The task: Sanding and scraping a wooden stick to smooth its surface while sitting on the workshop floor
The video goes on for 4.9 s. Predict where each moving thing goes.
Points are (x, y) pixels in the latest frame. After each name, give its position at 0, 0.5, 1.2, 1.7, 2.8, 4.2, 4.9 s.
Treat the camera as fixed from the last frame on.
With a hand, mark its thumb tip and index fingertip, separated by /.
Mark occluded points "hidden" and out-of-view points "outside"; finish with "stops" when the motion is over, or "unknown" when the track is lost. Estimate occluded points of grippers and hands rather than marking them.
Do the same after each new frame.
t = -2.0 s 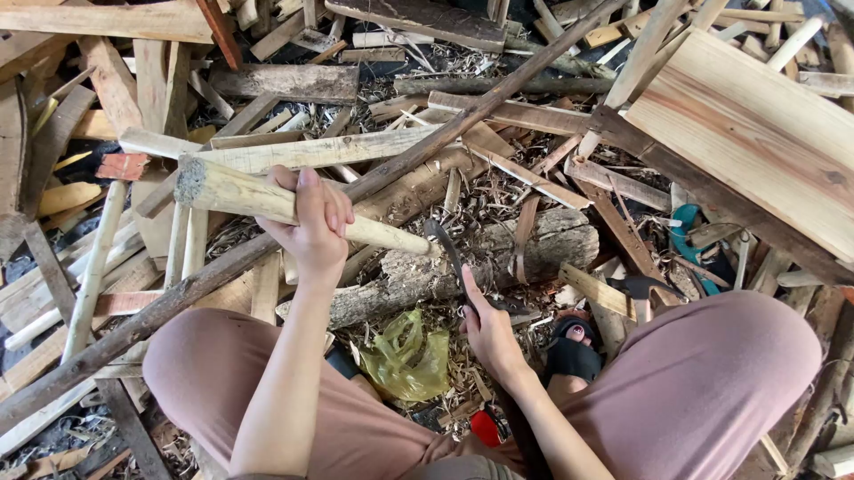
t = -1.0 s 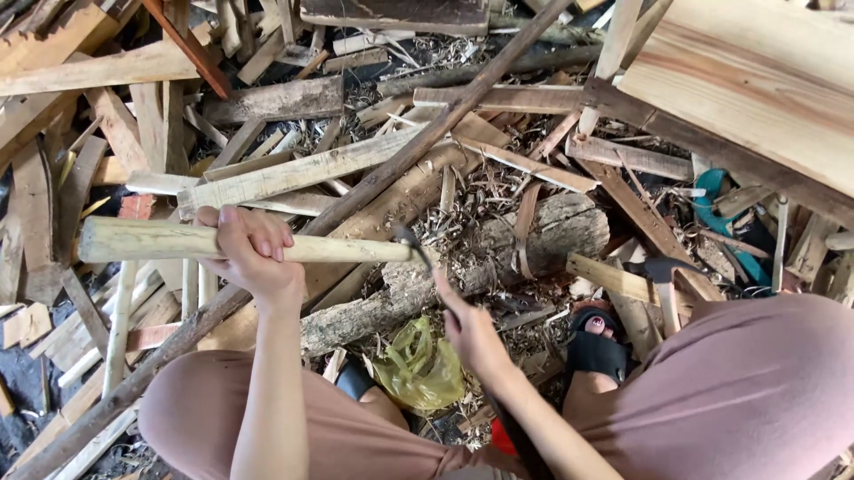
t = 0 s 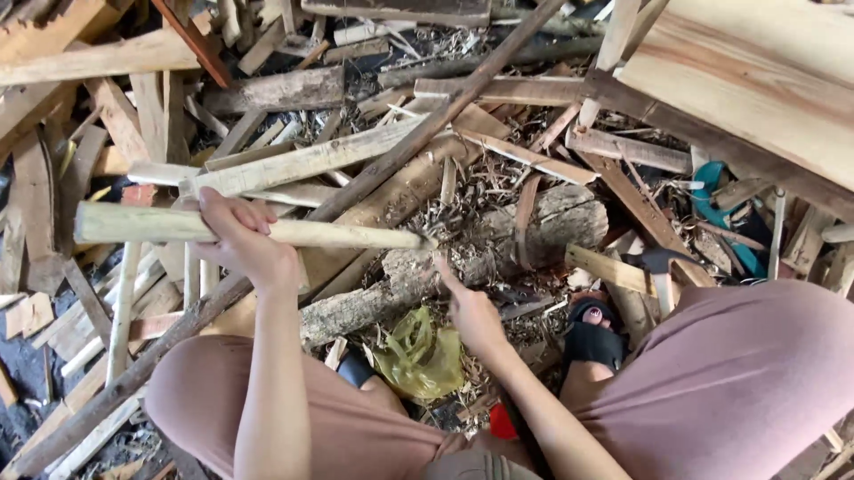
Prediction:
long-handled dark curved knife: (475, 333) (499, 320) (477, 314) (458, 316) (449, 325) (462, 322) (447, 320)
left hand: (203, 188)/(215, 210) (224, 186)/(249, 219) (257, 192)/(286, 227) (227, 184)/(255, 214) (213, 193)/(190, 195) (205, 184)/(211, 202) (202, 185)/(205, 203)
right hand: (453, 302)/(437, 256) (471, 288)/(463, 254) (456, 290)/(449, 251) (440, 305)/(431, 265) (435, 318)/(423, 269) (440, 300)/(422, 252) (428, 303)/(408, 250)

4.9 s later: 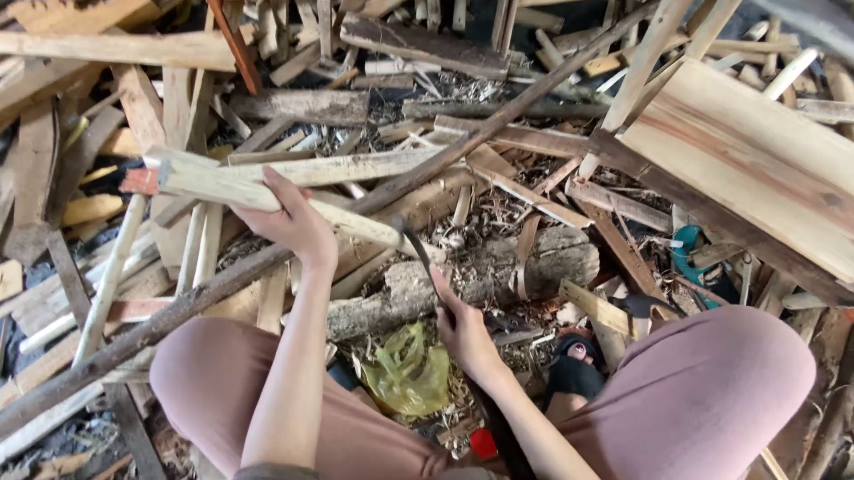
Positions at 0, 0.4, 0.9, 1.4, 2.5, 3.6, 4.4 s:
pale peeled wooden stick: (296, 207) (308, 204) (307, 198) (300, 199) (305, 207) (307, 195) (317, 184)
long-handled dark curved knife: (459, 333) (462, 332) (458, 333) (473, 338) (457, 332) (452, 327) (478, 332)
left hand: (264, 170)/(263, 187) (282, 165)/(277, 179) (277, 160)/(267, 160) (258, 159)/(287, 183) (283, 167)/(278, 187) (296, 160)/(288, 177) (309, 142)/(301, 151)
right hand: (441, 315)/(429, 263) (446, 319)/(436, 269) (451, 328)/(434, 270) (456, 309)/(445, 268) (432, 305)/(428, 258) (434, 313)/(423, 263) (459, 308)/(450, 261)

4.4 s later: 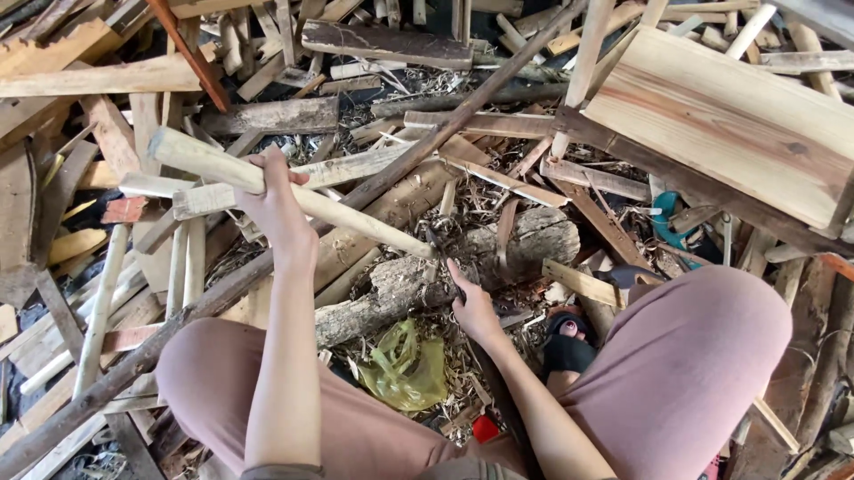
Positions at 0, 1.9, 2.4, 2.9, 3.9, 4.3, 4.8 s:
pale peeled wooden stick: (294, 196) (295, 192) (297, 195) (283, 193) (295, 195) (300, 194) (318, 184)
long-handled dark curved knife: (476, 327) (433, 322) (445, 318) (431, 314) (438, 320) (460, 317) (468, 324)
left hand: (281, 155)/(273, 165) (285, 172)/(278, 181) (285, 170)/(276, 181) (273, 172)/(266, 184) (294, 177)/(282, 190) (312, 178)/(298, 190) (330, 153)/(323, 179)
right hand: (455, 304)/(441, 258) (430, 307)/(429, 287) (424, 292)/(431, 276) (421, 304)/(421, 277) (419, 300)/(422, 300) (444, 301)/(440, 295) (457, 306)/(460, 286)

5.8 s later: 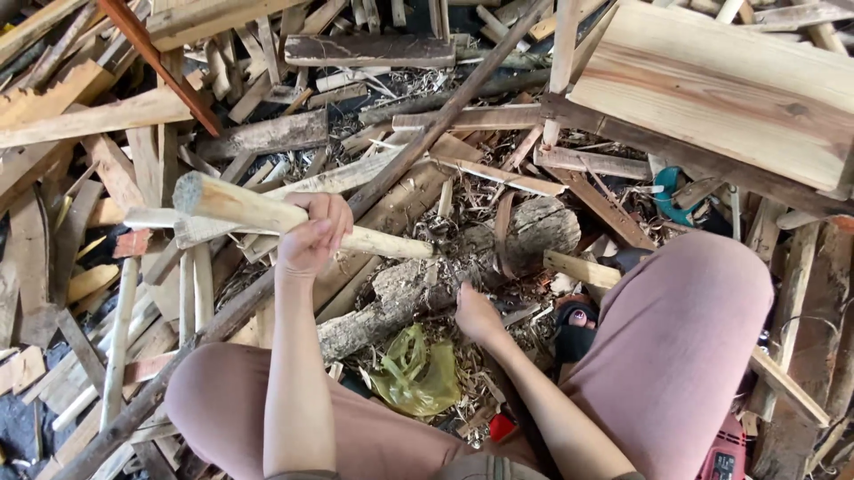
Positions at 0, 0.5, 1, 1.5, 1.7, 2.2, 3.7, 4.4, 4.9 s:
pale peeled wooden stick: (307, 224) (307, 216) (300, 209) (294, 209) (291, 216) (279, 225) (313, 221) (345, 198) (299, 202)
long-handled dark curved knife: (475, 323) (438, 330) (446, 327) (443, 328) (473, 328) (468, 332) (478, 319) (454, 319) (440, 322)
left hand: (329, 224)/(313, 238) (294, 191)/(308, 216) (274, 181)/(305, 206) (273, 175)/(280, 184) (273, 181)/(292, 195) (256, 193)/(256, 199) (338, 229)/(325, 228) (364, 184)/(359, 175) (298, 177)/(320, 198)
right hand: (459, 305)/(462, 290) (434, 325)/(430, 296) (429, 308)/(432, 296) (432, 308)/(436, 289) (457, 302)/(459, 295) (453, 305)/(453, 298) (462, 297)/(463, 280) (429, 297)/(430, 297) (425, 308)/(427, 305)

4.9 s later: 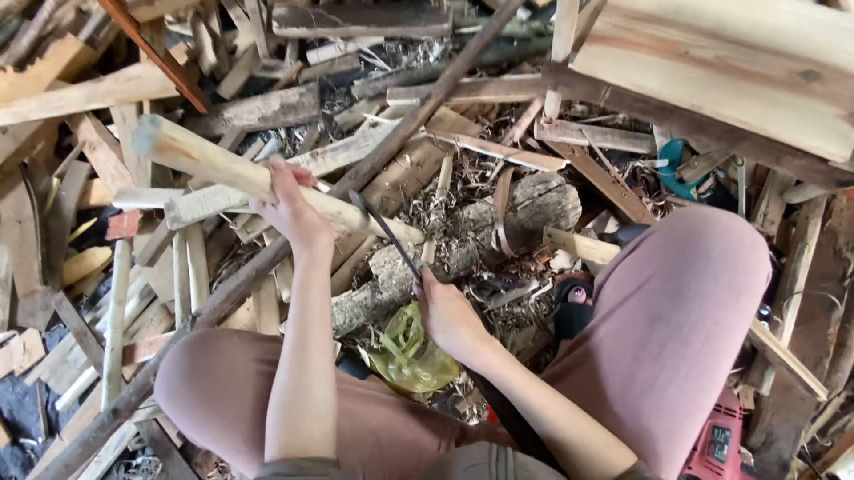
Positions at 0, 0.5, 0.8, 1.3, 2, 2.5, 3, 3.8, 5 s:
pale peeled wooden stick: (283, 188) (277, 191) (274, 204) (260, 214) (270, 215) (273, 206) (269, 208) (276, 218) (262, 214)
long-handled dark curved knife: (436, 307) (424, 311) (456, 319) (431, 316) (406, 328) (418, 320) (420, 319) (442, 310) (392, 324)
left hand: (280, 162)/(305, 183) (270, 163)/(290, 186) (264, 172)/(290, 188) (222, 183)/(262, 193) (233, 186)/(273, 202) (239, 173)/(278, 193) (230, 172)/(269, 196) (235, 186)/(269, 205) (232, 187)/(271, 211)
right hand: (420, 293)/(423, 290) (416, 289)/(420, 280) (444, 292)/(442, 297) (428, 294)/(428, 290) (404, 310)/(401, 298) (414, 305)/(410, 285) (405, 294)/(409, 295) (434, 285)/(435, 276) (410, 296)/(411, 279)

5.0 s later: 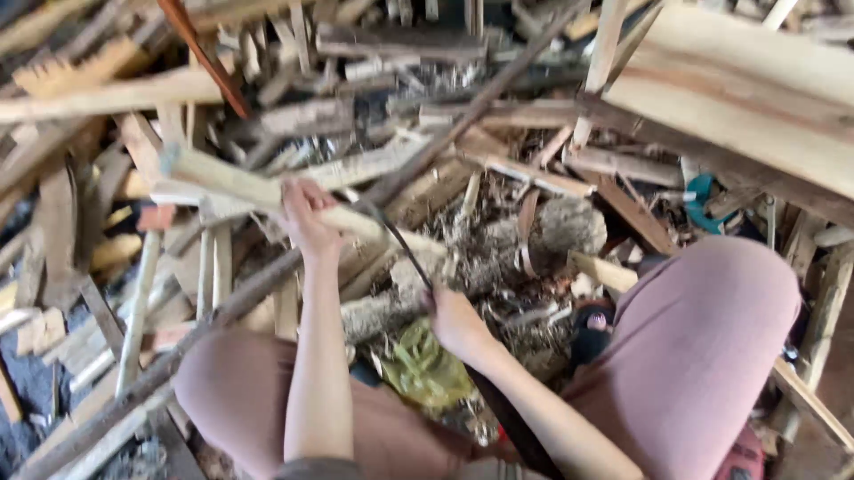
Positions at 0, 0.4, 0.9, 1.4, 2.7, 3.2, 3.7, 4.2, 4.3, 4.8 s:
pale peeled wooden stick: (304, 205) (304, 211) (297, 214) (292, 206) (280, 187) (321, 230) (307, 239) (408, 218) (427, 220) (446, 225)
long-handled dark curved knife: (447, 317) (471, 322) (451, 328) (462, 327) (472, 353) outside outside outside hidden hidden
left hand: (280, 177)/(312, 204) (287, 182)/(312, 206) (270, 181)/(297, 203) (274, 175)/(308, 200) (258, 150)/(272, 159) (190, 207)/(213, 211) (205, 170)/(220, 145) (375, 156)/(382, 145) (398, 164)/(407, 148) (416, 163)/(417, 137)
right hand: (431, 302)/(432, 286) (454, 301)/(452, 296) (430, 297)/(434, 300) (452, 290)/(455, 278) (488, 301)/(488, 314) (465, 277)/(453, 271) (468, 339)/(425, 312) (447, 307)/(457, 317) (431, 328)/(455, 318) (464, 298)/(438, 340)

